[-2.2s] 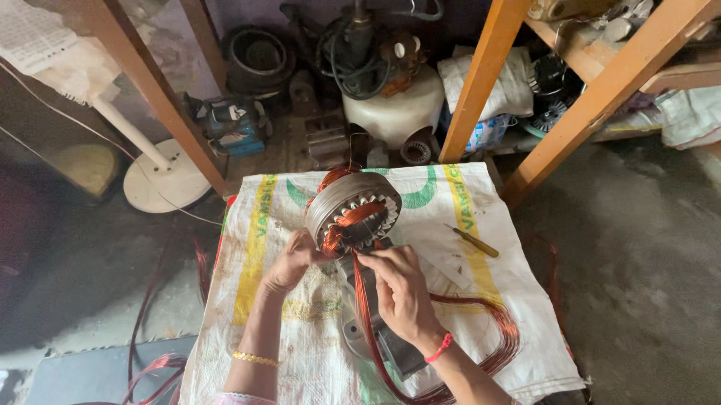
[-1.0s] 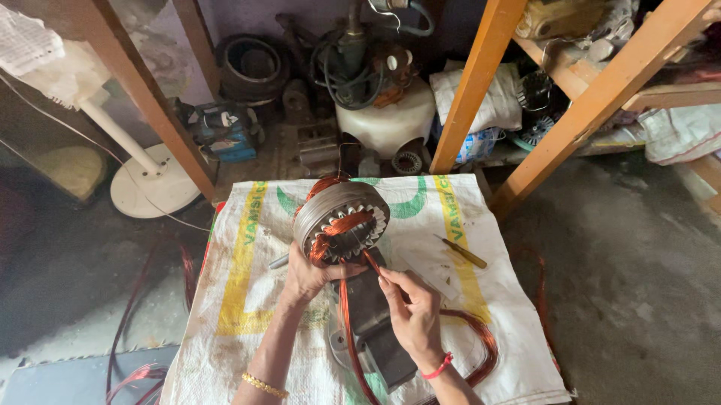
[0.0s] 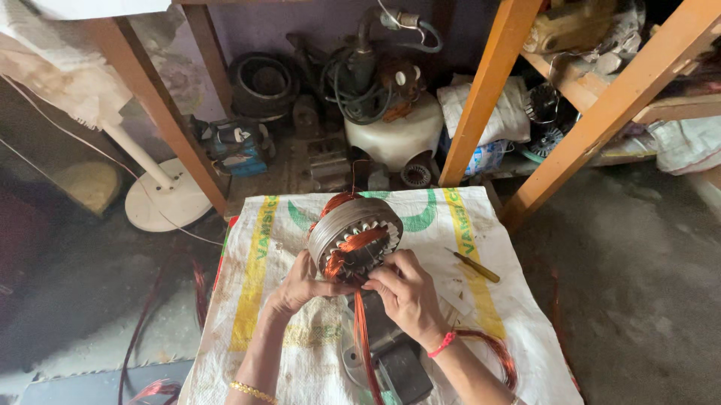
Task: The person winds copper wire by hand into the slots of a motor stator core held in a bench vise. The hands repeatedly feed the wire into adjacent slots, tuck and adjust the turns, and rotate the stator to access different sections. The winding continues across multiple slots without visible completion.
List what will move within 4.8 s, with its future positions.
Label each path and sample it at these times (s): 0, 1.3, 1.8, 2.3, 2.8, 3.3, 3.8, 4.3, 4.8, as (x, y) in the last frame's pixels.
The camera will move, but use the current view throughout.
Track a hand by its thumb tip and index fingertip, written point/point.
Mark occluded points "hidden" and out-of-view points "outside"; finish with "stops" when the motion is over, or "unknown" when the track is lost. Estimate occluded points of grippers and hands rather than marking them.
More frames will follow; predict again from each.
left hand: (343, 292)/(347, 259) (355, 218)/(361, 216) (344, 233)/(346, 222) (328, 235)/(324, 223) (301, 245)/(312, 233) (307, 250)/(313, 227) (304, 253)/(309, 232) (342, 281)/(327, 237) (364, 275)/(335, 244)
right hand: (366, 282)/(374, 274) (365, 281)/(370, 275) (360, 281)/(372, 277) (362, 279)/(369, 275) (365, 285)/(361, 274) (370, 286)/(362, 276) (373, 293)/(357, 272) (386, 299)/(361, 274) (384, 300)/(365, 278)

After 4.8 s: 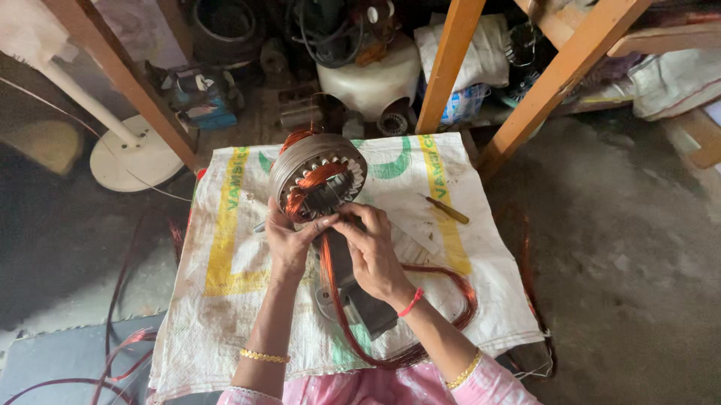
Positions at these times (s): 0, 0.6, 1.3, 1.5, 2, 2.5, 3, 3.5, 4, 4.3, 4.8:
small white insulation strip: hidden hidden hidden hidden (433, 241) (421, 236) (404, 243) (383, 207) (332, 217) stops
right hand: (354, 240)/(333, 219) (360, 236)/(357, 230) (386, 257)/(379, 243) (408, 280)/(402, 271) (432, 252)/(427, 255) (425, 256)/(416, 243) (416, 253)/(410, 247) (395, 212)/(384, 199) (339, 222)/(340, 217) (344, 218)/(342, 216) (342, 218)/(336, 214)

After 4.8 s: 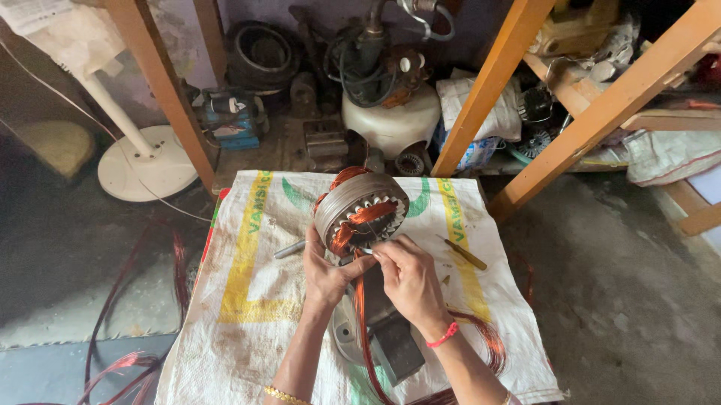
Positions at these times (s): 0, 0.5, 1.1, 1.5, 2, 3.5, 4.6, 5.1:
left hand: (374, 259)/(338, 219) (371, 260)/(338, 221) (367, 262)/(337, 219) (367, 262)/(339, 221) (369, 269)/(343, 220) (369, 268)/(341, 221) (372, 273)/(340, 220) (371, 277)/(342, 225)
right hand: (381, 253)/(375, 248) (379, 257)/(366, 248) (378, 266)/(364, 250) (376, 270)/(362, 249) (367, 260)/(361, 254) (371, 265)/(358, 246) (367, 263)/(358, 246) (368, 260)/(365, 247)

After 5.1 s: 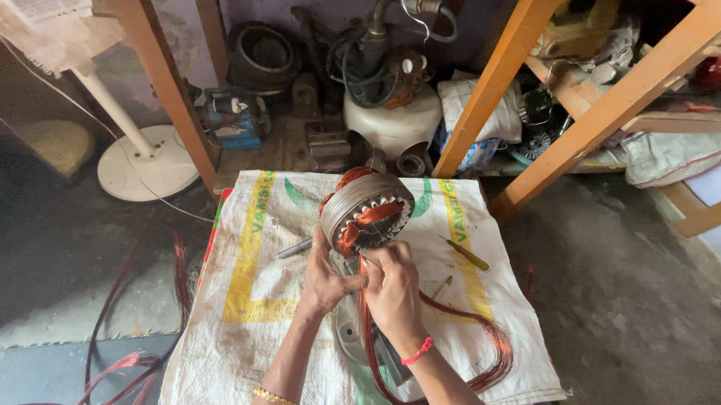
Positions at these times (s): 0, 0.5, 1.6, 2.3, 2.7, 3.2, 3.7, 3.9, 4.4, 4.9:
looped copper wire bundle: (365, 320) (403, 375) stops
small white insulation strip: (364, 258) (388, 273) (418, 318) (423, 339) (426, 335) (415, 340) (392, 318) (383, 310) (365, 293) (362, 247)
left hand: (372, 277)/(343, 225) (347, 276)/(317, 258) (411, 319)/(412, 316) (425, 351)/(419, 346) (426, 351)/(425, 348) (412, 348)/(412, 345) (380, 335)/(377, 322) (373, 316)/(369, 306) (357, 301)/(353, 292) (345, 279)/(332, 267)
right hand: (369, 260)/(366, 247) (400, 276)/(393, 263) (428, 318)/(432, 320) (429, 335)/(437, 334) (427, 346)/(433, 340) (426, 342)/(419, 339) (399, 323)/(399, 317) (393, 304)/(391, 303) (371, 294)/(369, 289) (371, 249)/(373, 257)

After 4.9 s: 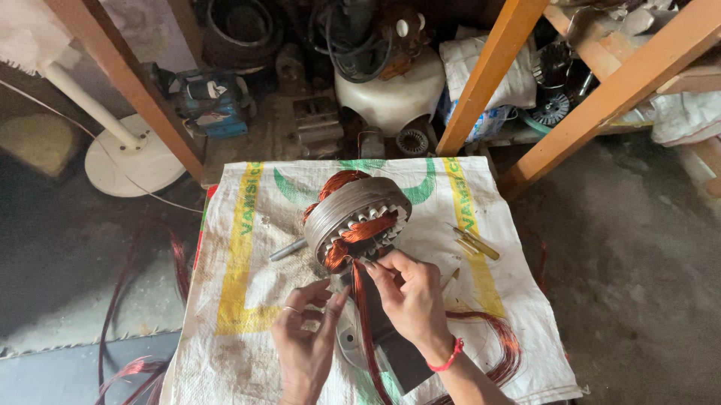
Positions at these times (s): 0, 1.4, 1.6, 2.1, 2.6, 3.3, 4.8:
motor stator core: (357, 222) (357, 222) (357, 222) (357, 222) (357, 222) (355, 220) (343, 212)
looped copper wire bundle: (365, 321) (372, 355) (371, 352) (370, 354) (373, 352) (372, 331) (370, 335)
left hand: (343, 297)/(329, 282) (364, 301)/(355, 273) (364, 306)/(354, 270) (366, 300)/(356, 276) (366, 300)/(357, 273) (279, 228)/(307, 204) (308, 197)/(308, 195)
right hand: (371, 264)/(374, 271) (359, 274)/(364, 274) (364, 266)/(367, 270) (361, 270)/(365, 265) (368, 261)/(370, 253) (380, 264)/(378, 259) (397, 274)/(397, 261)

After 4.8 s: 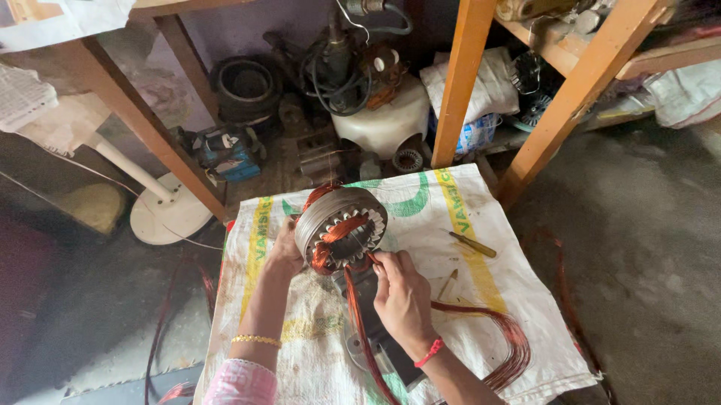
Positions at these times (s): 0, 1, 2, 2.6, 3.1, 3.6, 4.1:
left hand: (308, 218)/(309, 217) (321, 201)/(337, 208) (330, 198)/(344, 204) (315, 218)/(317, 215) (322, 238)/(315, 214) (318, 195)/(342, 203) (288, 233)/(298, 226)
right hand: (378, 268)/(375, 256) (352, 271)/(374, 251) (344, 268)/(382, 214) (345, 268)/(383, 210) (348, 268)/(386, 216) (346, 268)/(379, 245) (368, 297)/(392, 275)

